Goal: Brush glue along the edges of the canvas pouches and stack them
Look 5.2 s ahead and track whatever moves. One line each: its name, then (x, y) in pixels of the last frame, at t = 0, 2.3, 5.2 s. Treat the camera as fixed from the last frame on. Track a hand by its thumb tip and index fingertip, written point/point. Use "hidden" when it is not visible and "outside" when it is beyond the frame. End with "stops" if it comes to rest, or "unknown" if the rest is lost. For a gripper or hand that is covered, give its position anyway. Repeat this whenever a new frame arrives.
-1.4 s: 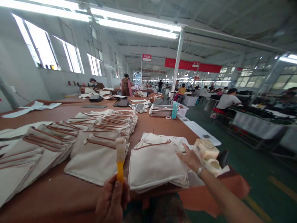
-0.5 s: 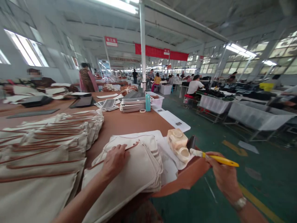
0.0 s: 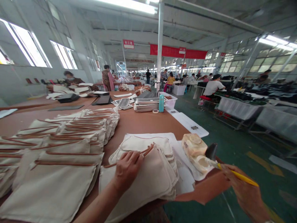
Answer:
yellow-handled glue brush: hidden (227, 176) (219, 198)
canvas pouch with brown trim: (137, 183) (137, 195) (125, 200)
left hand: (142, 158)/(143, 159) (154, 169)/(156, 172) (154, 185)/(153, 179)

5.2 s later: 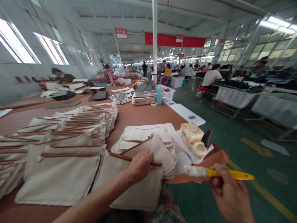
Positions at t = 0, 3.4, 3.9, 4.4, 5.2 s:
yellow-handled glue brush: (211, 173) hidden hidden (185, 158) (175, 148)
canvas pouch with brown trim: (129, 183) (44, 194) stops
canvas pouch with brown trim: hidden (131, 180) (119, 184) (137, 186) (141, 193)
left hand: (154, 168)/(153, 163) (135, 163)/(135, 165) (123, 159)/(122, 162) (135, 163)/(136, 159) (149, 172)/(152, 173)

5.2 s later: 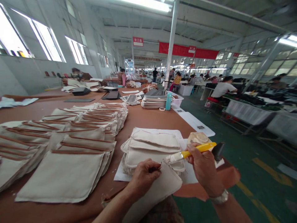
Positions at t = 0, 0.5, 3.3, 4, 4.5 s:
yellow-handled glue brush: (188, 153) (196, 159) (205, 164) (183, 142) (199, 144)
canvas pouch with brown trim: (151, 192) (147, 200) (145, 177) (152, 186) (128, 193)
left hand: (159, 173)/(162, 174) (166, 180)/(170, 187) (145, 150)/(144, 151) (158, 167)/(161, 169) (163, 180)/(169, 175)
right hand: (184, 146)/(185, 155) (197, 147)/(197, 156) (204, 159)/(206, 160) (179, 132)/(180, 139) (200, 133)/(203, 140)

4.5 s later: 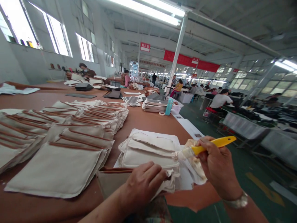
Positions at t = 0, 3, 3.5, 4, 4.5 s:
canvas pouch with brown trim: hidden (156, 144) (154, 129) (151, 167) (152, 168)
left hand: (162, 180)/(168, 176) (154, 150)/(155, 146) (156, 134)/(158, 133) (160, 158)/(160, 153) (167, 152)/(165, 155)

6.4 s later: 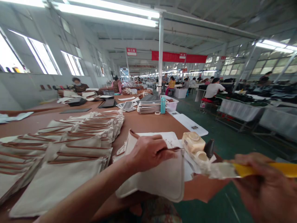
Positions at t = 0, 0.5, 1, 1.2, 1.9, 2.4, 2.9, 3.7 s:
yellow-handled glue brush: hidden hidden hidden (192, 159) (200, 164) (199, 163) (193, 160) (181, 156)
canvas pouch with brown trim: (153, 170) (133, 177) (137, 180) (142, 179) (152, 188) stops
left hand: (175, 153)/(163, 157) (143, 136)/(141, 148) (144, 154)/(140, 152) (149, 155)/(148, 156) (157, 166)/(159, 169) (158, 170)/(156, 176) (160, 170)/(159, 162) (165, 171)/(166, 175)

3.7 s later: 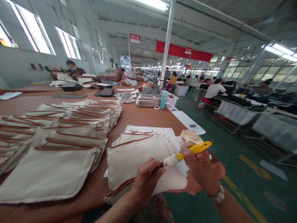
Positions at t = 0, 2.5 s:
canvas pouch with brown trim: (148, 187) (76, 163)
left hand: (163, 169)/(164, 173) (110, 149)/(112, 143)

